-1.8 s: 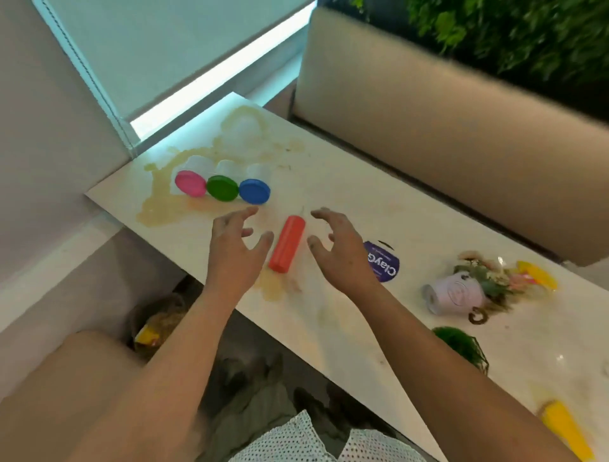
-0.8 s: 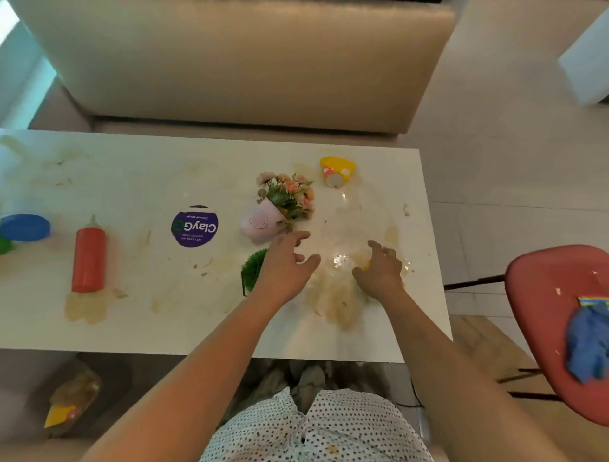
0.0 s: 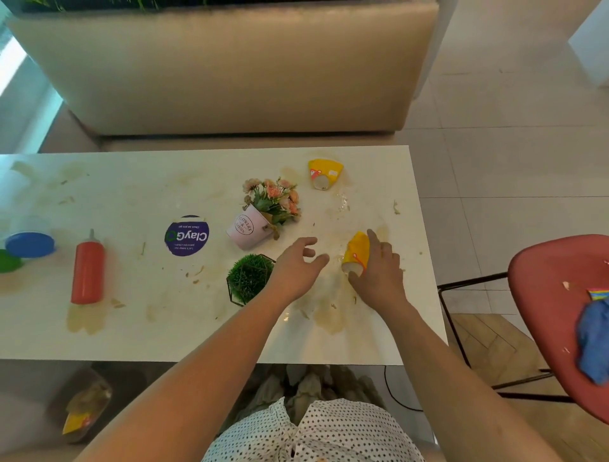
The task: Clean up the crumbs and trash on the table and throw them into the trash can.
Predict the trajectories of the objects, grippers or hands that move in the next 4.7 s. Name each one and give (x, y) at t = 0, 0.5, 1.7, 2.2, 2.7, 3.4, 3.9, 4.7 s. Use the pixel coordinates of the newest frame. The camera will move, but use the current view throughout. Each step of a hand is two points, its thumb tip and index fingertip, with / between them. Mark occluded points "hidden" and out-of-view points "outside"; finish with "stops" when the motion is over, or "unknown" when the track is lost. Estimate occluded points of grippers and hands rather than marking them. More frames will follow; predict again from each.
yellow paper cup: (356, 252) (321, 225) (275, 202) (250, 199) (142, 234) outside outside outside
yellow paper cup: (324, 173) (324, 173) (322, 182) (323, 185) (218, 209) (12, 269) outside (28, 403)
left hand: (328, 252)/(318, 239) (312, 220)/(314, 226) (262, 198)/(263, 194) (240, 193)/(225, 184) (126, 241)/(109, 225) outside outside outside
right hand: (348, 272)/(371, 230) (323, 247)/(332, 198) (331, 182)/(342, 175) (338, 180)/(337, 171) (221, 198)/(220, 185) (9, 263)/(4, 248) outside (14, 398)/(10, 390)

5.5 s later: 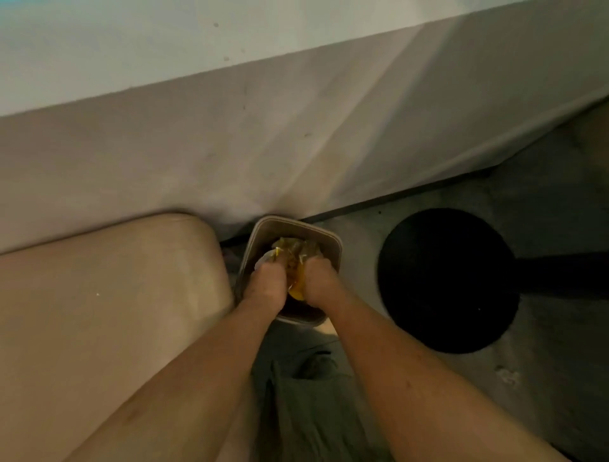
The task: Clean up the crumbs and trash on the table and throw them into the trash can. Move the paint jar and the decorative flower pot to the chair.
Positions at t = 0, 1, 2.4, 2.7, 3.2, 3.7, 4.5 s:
yellow paper cup: (274, 255) (293, 300) stops
yellow paper cup: (299, 282) hidden (320, 287) stops

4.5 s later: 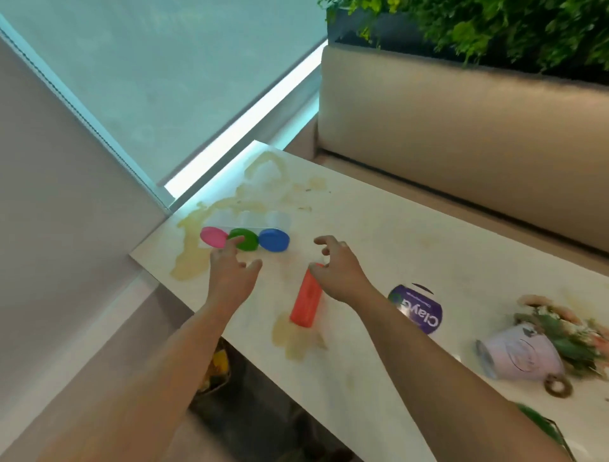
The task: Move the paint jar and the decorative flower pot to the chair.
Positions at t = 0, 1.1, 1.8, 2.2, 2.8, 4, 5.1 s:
set of three jars with pink, green and blue lids: (245, 236) (254, 234) (350, 237) (484, 285) outside outside outside
left hand: (258, 257)/(244, 236) (211, 223)/(209, 219) (295, 215)/(293, 213) (423, 260)/(410, 251) outside outside outside
right hand: (312, 264)/(314, 242) (294, 223)/(298, 222) (424, 227)/(417, 236) outside/(596, 291) outside unknown

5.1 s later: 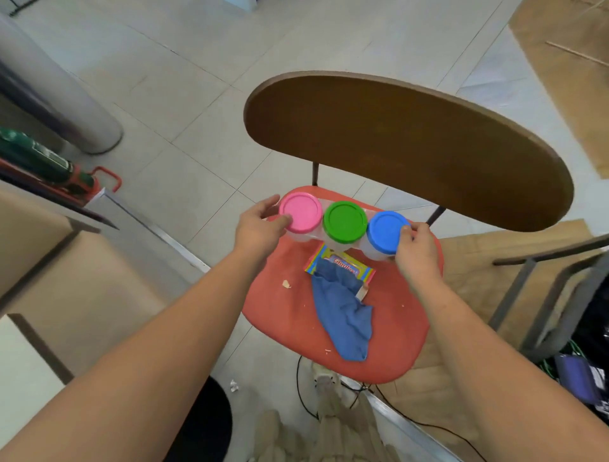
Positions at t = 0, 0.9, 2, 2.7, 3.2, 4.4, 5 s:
set of three jars with pink, green and blue lids: (344, 225) (356, 228) stops
left hand: (288, 220)/(278, 200) (308, 218)/(306, 202) (262, 256)/(241, 226) outside outside outside outside
right hand: (408, 228)/(405, 229) (404, 237)/(406, 236) (302, 255)/(312, 226) outside outside outside outside

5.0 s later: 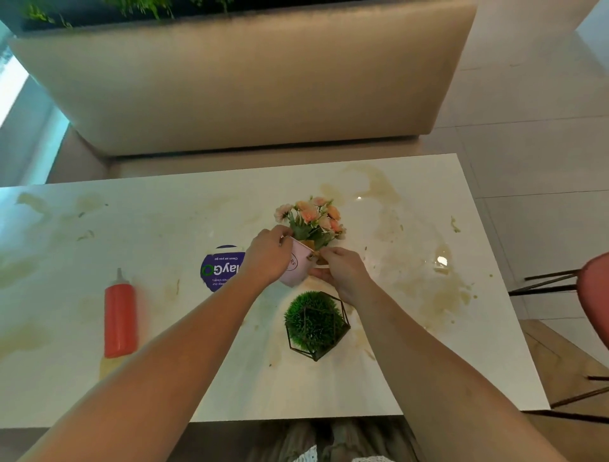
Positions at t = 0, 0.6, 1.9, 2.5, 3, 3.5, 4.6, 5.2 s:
pink pot with artificial flowers: (304, 239) (313, 215) outside outside outside stops
left hand: (286, 235)/(290, 231) (288, 220)/(284, 220) outside outside outside outside (368, 261)/(351, 214) (218, 296)/(180, 259)
right hand: (322, 255)/(316, 256) (328, 236)/(341, 220) outside outside outside outside (418, 246)/(419, 226) (269, 257)/(269, 225)

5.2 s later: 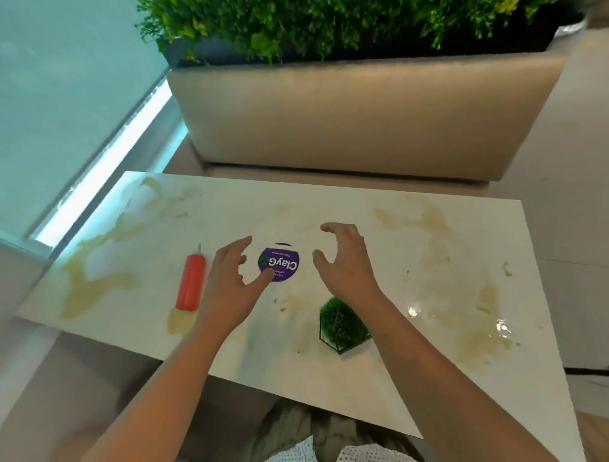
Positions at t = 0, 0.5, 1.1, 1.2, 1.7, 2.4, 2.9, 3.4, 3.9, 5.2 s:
red squeeze bottle: (191, 281) (191, 281) (191, 281) (190, 286) (196, 273) (317, 258) (390, 265) (596, 327) outside outside
left hand: (271, 270)/(250, 236) (145, 276)/(118, 252) (135, 275)/(133, 257) (150, 276)/(150, 262) (176, 268)/(184, 258) (319, 265)/(299, 217) (385, 238)/(370, 194) (603, 294)/(566, 240) outside outside
right hand: (316, 249)/(321, 225) (208, 255)/(209, 233) (173, 271)/(188, 255) (173, 276)/(193, 259) (181, 262)/(208, 248) (315, 267)/(332, 247) (385, 296)/(406, 264) (603, 377)/outside outside outside

